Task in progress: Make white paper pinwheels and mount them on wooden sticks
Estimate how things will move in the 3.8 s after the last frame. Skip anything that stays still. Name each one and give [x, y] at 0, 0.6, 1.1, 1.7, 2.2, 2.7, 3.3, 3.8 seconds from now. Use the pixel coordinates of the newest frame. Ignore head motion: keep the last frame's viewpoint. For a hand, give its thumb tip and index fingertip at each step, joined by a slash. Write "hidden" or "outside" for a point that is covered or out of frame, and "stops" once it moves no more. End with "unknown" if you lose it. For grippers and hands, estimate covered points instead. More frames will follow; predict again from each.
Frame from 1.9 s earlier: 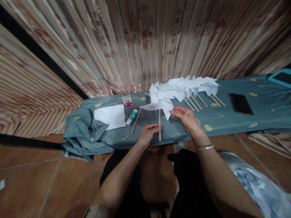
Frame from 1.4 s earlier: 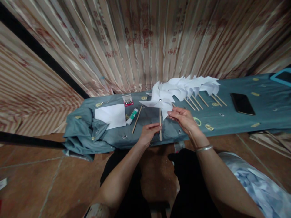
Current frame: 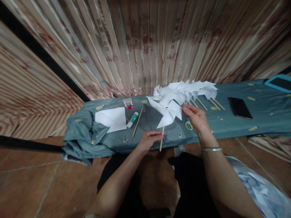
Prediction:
white paper pinwheel on a wooden stick: [166, 110] [165, 109] [163, 107] [161, 106] [160, 106] [160, 106] [166, 109] [164, 108]
left hand: [167, 137]/[164, 134] [165, 135]/[163, 132] [164, 132]/[162, 130] [164, 131]/[162, 128] [164, 130]/[161, 127] [164, 131]/[161, 128] [166, 135]/[165, 132] [165, 134]/[163, 131]
right hand: [182, 108]/[182, 106] [177, 112]/[180, 109] [174, 112]/[176, 111] [169, 114]/[170, 115] [167, 115]/[168, 119] [160, 119]/[164, 123] [183, 107]/[182, 107] [180, 109]/[180, 110]

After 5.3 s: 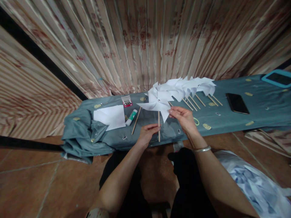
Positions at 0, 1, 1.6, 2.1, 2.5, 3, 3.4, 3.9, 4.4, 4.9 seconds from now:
white paper pinwheel on a wooden stick: [159, 103] [157, 103] [157, 102] [160, 100] [163, 101] [164, 101] [161, 102] [160, 102] [158, 101] [157, 101]
left hand: [163, 128]/[161, 125] [163, 127]/[160, 125] [162, 127]/[160, 125] [163, 125]/[161, 123] [166, 125]/[163, 123] [167, 124]/[164, 123] [165, 125]/[162, 124] [164, 125]/[162, 124] stops
right hand: [168, 111]/[169, 109] [161, 114]/[163, 113] [160, 115]/[161, 115] [183, 103]/[182, 103] [180, 100]/[177, 99] [180, 99]/[176, 100] [176, 101]/[176, 101] [173, 103]/[174, 102] [169, 105]/[171, 104] [167, 107]/[168, 106]

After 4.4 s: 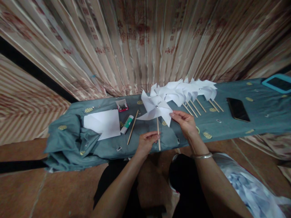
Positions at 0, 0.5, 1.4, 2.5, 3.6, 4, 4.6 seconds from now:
white paper pinwheel on a wooden stick: [157, 109] [156, 108] [155, 108] [163, 112] [161, 110] stops
left hand: [163, 135]/[160, 133] [162, 135]/[159, 132] [162, 135]/[160, 132] [167, 139]/[162, 136] [165, 138]/[162, 135] stops
right hand: [169, 115]/[171, 113] [167, 117]/[168, 115] [162, 120]/[163, 119] [177, 109]/[179, 106] [174, 112]/[175, 109] [173, 113]/[174, 110] [169, 115]/[171, 113]

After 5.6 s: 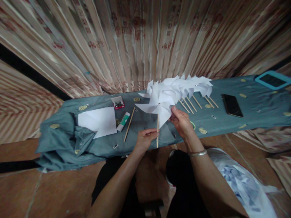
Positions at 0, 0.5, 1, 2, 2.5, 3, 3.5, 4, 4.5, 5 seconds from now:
white paper pinwheel on a wooden stick: [159, 107] [158, 107] [157, 106] [153, 105] [144, 108] [154, 96] [152, 94] [154, 94] [153, 96] [153, 96]
right hand: [172, 107]/[168, 111] [168, 111]/[168, 111] [163, 113]/[164, 116] [152, 121]/[153, 123] [149, 130]/[148, 131] [158, 117]/[157, 119] [157, 109]/[157, 110] [157, 109]/[158, 110] [160, 113]/[161, 113] [151, 131]/[150, 131]

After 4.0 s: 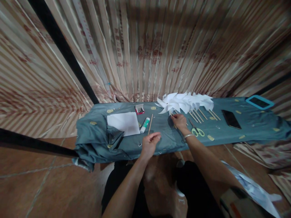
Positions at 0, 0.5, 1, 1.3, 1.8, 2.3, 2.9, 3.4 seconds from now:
left hand: [160, 136]/[160, 133] [137, 133]/[139, 130] [134, 134]/[136, 131] [132, 131]/[134, 130] [131, 131]/[133, 131] [134, 137]/[136, 134] stops
right hand: [172, 117]/[171, 118] [176, 119]/[175, 120] [172, 132]/[170, 132] [172, 131]/[169, 132] [168, 135]/[165, 135] [158, 154]/[154, 161] [134, 119]/[137, 119] [134, 116]/[136, 118]

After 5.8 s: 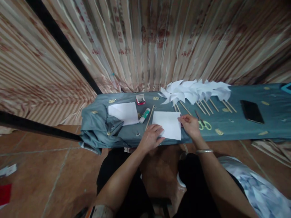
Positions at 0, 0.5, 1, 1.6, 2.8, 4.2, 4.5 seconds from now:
white paper sheet: [166, 125] [169, 120] [164, 117] stops
green and white glue stick: [145, 116] [145, 116] [145, 116] [145, 116] [146, 114] [129, 113] [129, 113]
wooden stick: [150, 118] [150, 118] [150, 118] [150, 118] [148, 114] [132, 114] [132, 114]
left hand: [163, 138]/[164, 131] [164, 136]/[164, 134] [164, 135]/[164, 132] [164, 135]/[164, 132] [145, 122]/[149, 117] [156, 135]/[156, 128] [154, 135]/[155, 128]
right hand: [178, 117]/[180, 119] [176, 116]/[176, 111] [178, 109]/[177, 106] [175, 109]/[174, 108] [161, 124]/[162, 117] [157, 128]/[155, 120] [168, 129]/[168, 121]

